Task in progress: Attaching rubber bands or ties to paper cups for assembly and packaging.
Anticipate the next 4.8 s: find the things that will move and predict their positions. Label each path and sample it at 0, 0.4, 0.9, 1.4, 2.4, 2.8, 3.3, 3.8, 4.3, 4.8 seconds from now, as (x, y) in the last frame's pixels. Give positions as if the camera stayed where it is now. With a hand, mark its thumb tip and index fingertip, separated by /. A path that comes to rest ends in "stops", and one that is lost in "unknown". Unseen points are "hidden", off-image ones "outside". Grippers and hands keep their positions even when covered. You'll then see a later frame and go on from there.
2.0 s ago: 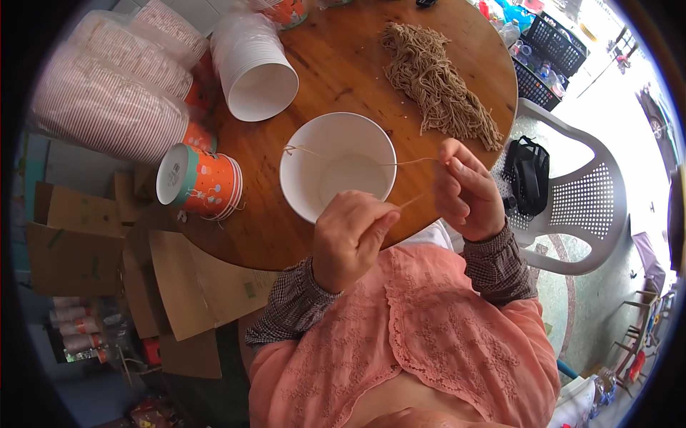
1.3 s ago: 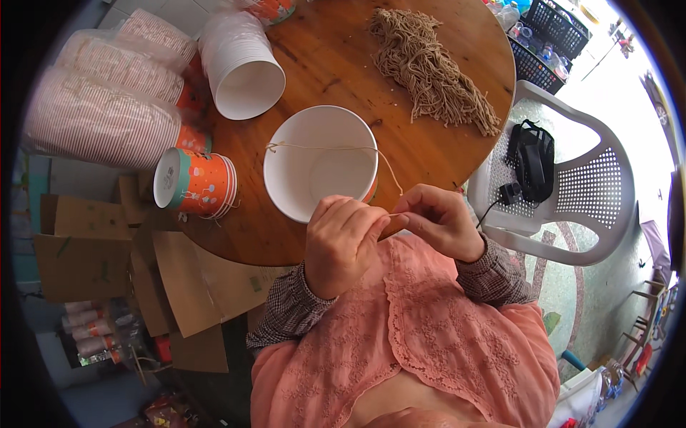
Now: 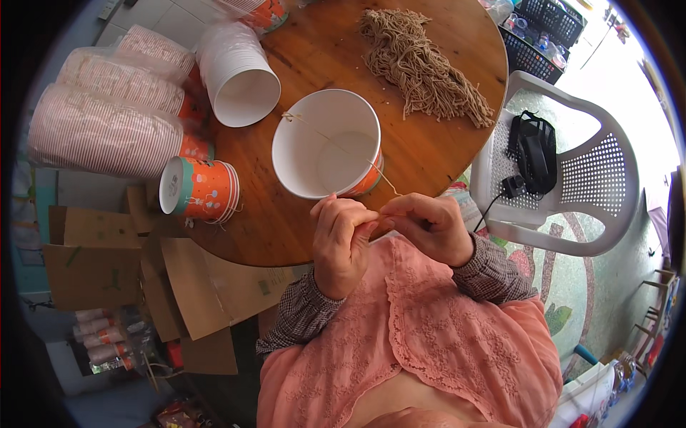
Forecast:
piece of tan twine: (364, 158) (367, 161) (372, 105) (350, 105) (358, 102) (359, 101) (341, 116) (313, 129) (322, 125) (328, 124)
left hand: (378, 218)/(373, 213) (382, 209)/(379, 203) (357, 186)/(351, 169) (330, 178)/(328, 165) (345, 176)/(344, 155) (356, 180)/(356, 162) (353, 185)/(347, 182) (320, 163)/(315, 153) (333, 168)/(329, 155) (348, 174)/(339, 167)
right hand: (391, 221)/(389, 212) (398, 211)/(396, 205) (462, 108)/(456, 105) (369, 193)/(369, 194) (369, 174)/(372, 167) (367, 178)/(371, 168) (355, 149)/(356, 141) (333, 172)/(335, 165) (330, 152)/(332, 145) (328, 147)/(341, 145)

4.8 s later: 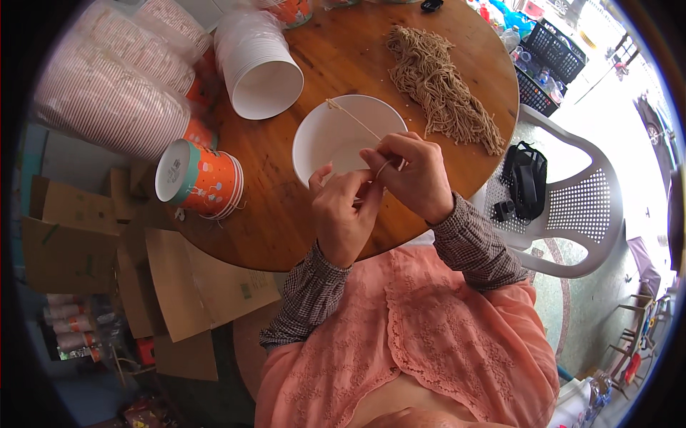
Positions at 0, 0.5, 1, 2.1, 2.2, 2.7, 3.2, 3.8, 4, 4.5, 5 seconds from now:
piece of tan twine: (371, 132) (344, 149) (372, 150) (348, 123) (353, 138) (361, 136) (354, 139) (359, 143) (362, 143) (356, 135) (362, 147)
left hand: (383, 184)/(376, 176) (370, 178)/(370, 185) (369, 176)/(372, 182) (351, 184)/(358, 179) (342, 176)/(350, 173) (339, 178)/(343, 172) (337, 180)/(331, 166) (341, 181)/(336, 178) (343, 183)/(341, 180) (342, 186)/(348, 185) (337, 181)/(349, 176)
right hand: (370, 154)/(380, 154) (412, 152)/(407, 137) (393, 174)/(391, 163) (361, 162)/(348, 155) (362, 171)/(352, 164) (354, 183)/(356, 177) (354, 180)/(358, 173) (353, 185)/(356, 177) (355, 185)/(356, 178) (356, 182)/(355, 174) (357, 189)/(345, 179)

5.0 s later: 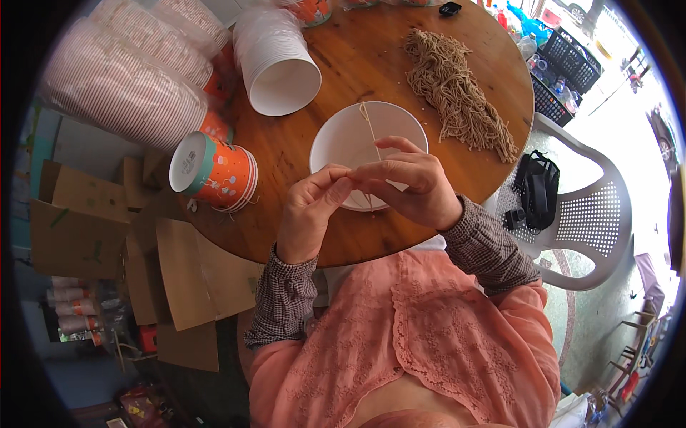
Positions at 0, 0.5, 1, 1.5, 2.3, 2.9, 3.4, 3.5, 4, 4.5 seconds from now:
orange paper tub with white inside: (369, 154) (368, 154) (369, 154) (368, 154) (380, 162) (387, 154) (379, 150) (381, 150) (379, 147) (361, 141)
piece of tan twine: (376, 148) (377, 138) (382, 138) (376, 162) (405, 126) (423, 132) (426, 132) (425, 134) (404, 110) (387, 105)
left hand: (350, 179)/(362, 176) (365, 185)/(364, 179) (362, 205)/(359, 202) (369, 210)/(365, 204) (372, 180)/(371, 173) (370, 205)/(367, 203) (372, 200)/(370, 198) (368, 199)/(365, 197) (360, 199)/(354, 195) (369, 184)/(364, 183)
right hand: (369, 189)/(358, 178) (372, 180)/(366, 174) (379, 165)/(378, 162) (383, 154)/(384, 151) (399, 181)/(386, 161) (437, 121)/(439, 110) (437, 125)/(431, 123) (437, 126)/(434, 123) (433, 184)/(430, 172) (405, 224)/(397, 205)

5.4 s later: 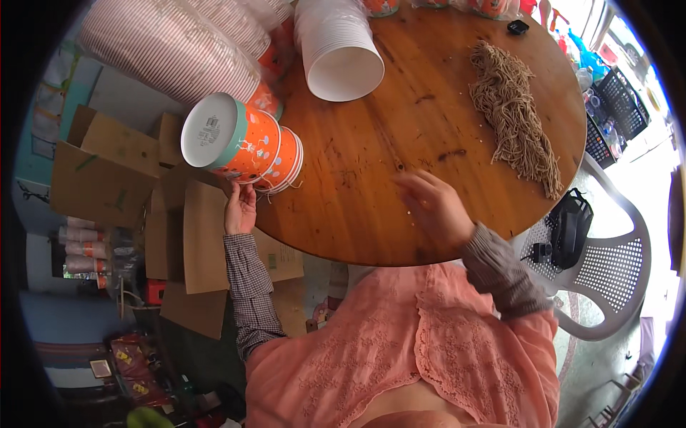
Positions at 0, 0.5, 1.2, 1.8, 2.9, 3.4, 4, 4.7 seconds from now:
orange paper tub with white inside: (233, 137) (250, 145) stops
orange paper tub with white inside: (345, 72) (345, 72) (345, 72) (347, 75) (353, 104) (380, 115) (445, 107) (345, 107)
piece of tan twine: hidden hidden hidden hidden hidden hidden (502, 132) (473, 118)
left hand: (233, 183)/(240, 178) (212, 169)/(227, 159) (310, 120)/(297, 108) (319, 94)/(311, 97) (331, 136)/(320, 124) (350, 152)/(340, 141) (409, 125)/(399, 112) (359, 147)/(371, 153)
right hand: (405, 196)/(398, 182) (274, 129)/(274, 117) (388, 74)/(399, 67) (382, 71)/(390, 71) (503, 125)/(500, 119) (494, 160)/(492, 155) (475, 156)/(474, 149) (413, 134)/(412, 129)

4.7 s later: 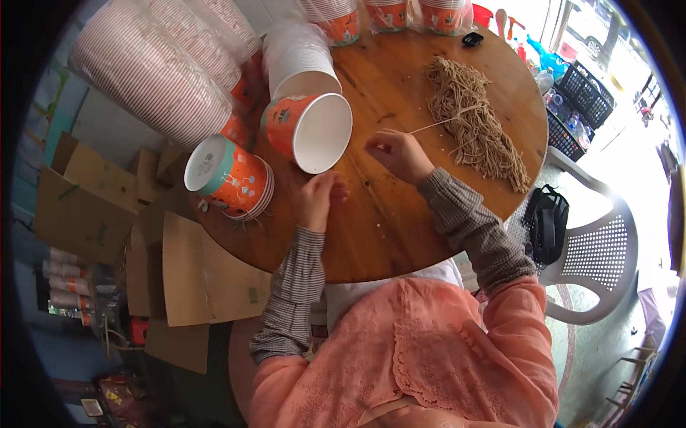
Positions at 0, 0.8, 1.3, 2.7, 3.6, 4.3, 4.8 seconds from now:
orange paper tub with white inside: (308, 131) (311, 125) (312, 123) (324, 131) (312, 126) (316, 126) (310, 135)
piece of tan twine: (431, 126) (413, 126) (416, 126) (431, 129) (411, 128) (412, 128) (404, 125)
left hand: (325, 169)/(336, 174) (342, 142)/(345, 154) (345, 145)/(348, 150) (357, 162)/(345, 159) (349, 155)/(335, 142) (355, 157)/(343, 143) (338, 150)/(338, 146)
right hand: (374, 149)/(373, 145) (355, 150)/(355, 148) (358, 145)/(361, 145) (384, 112)/(383, 113) (355, 142)/(355, 143) (354, 144)/(355, 140) (351, 148)/(348, 140)

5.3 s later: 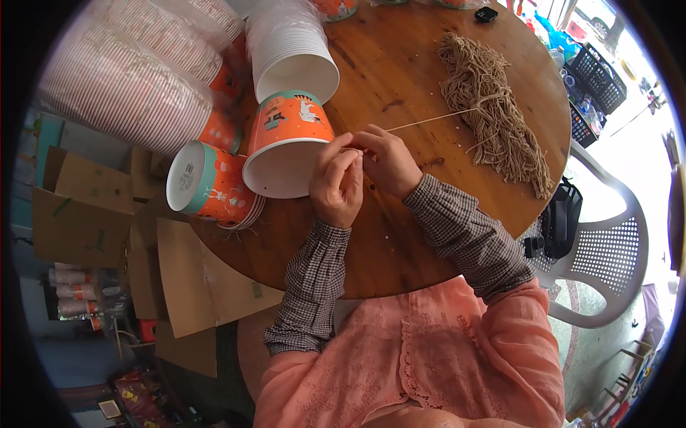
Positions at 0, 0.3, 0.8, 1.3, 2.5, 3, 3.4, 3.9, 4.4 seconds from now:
orange paper tub with white inside: (290, 142) (300, 136) (307, 130) (311, 128) stops
piece of tan twine: (416, 123) (429, 131) (424, 120) (448, 120) (431, 125) (450, 125) (435, 134) stops
left hand: (354, 153)/(353, 147) (342, 146)/(341, 138) (360, 152)/(358, 140) (349, 146)/(357, 144) (359, 147)/(359, 143) (354, 146)/(358, 148) (347, 145)/(358, 140) (352, 150)/(364, 146) (352, 147)/(354, 143)
right hand: (354, 153)/(350, 141) (372, 148)/(374, 142) (372, 158)/(363, 147) (381, 136)/(384, 129) (377, 138)/(378, 129) (386, 133)/(385, 124) (371, 163)/(366, 154) (373, 142)/(371, 135) (371, 152)/(375, 143)

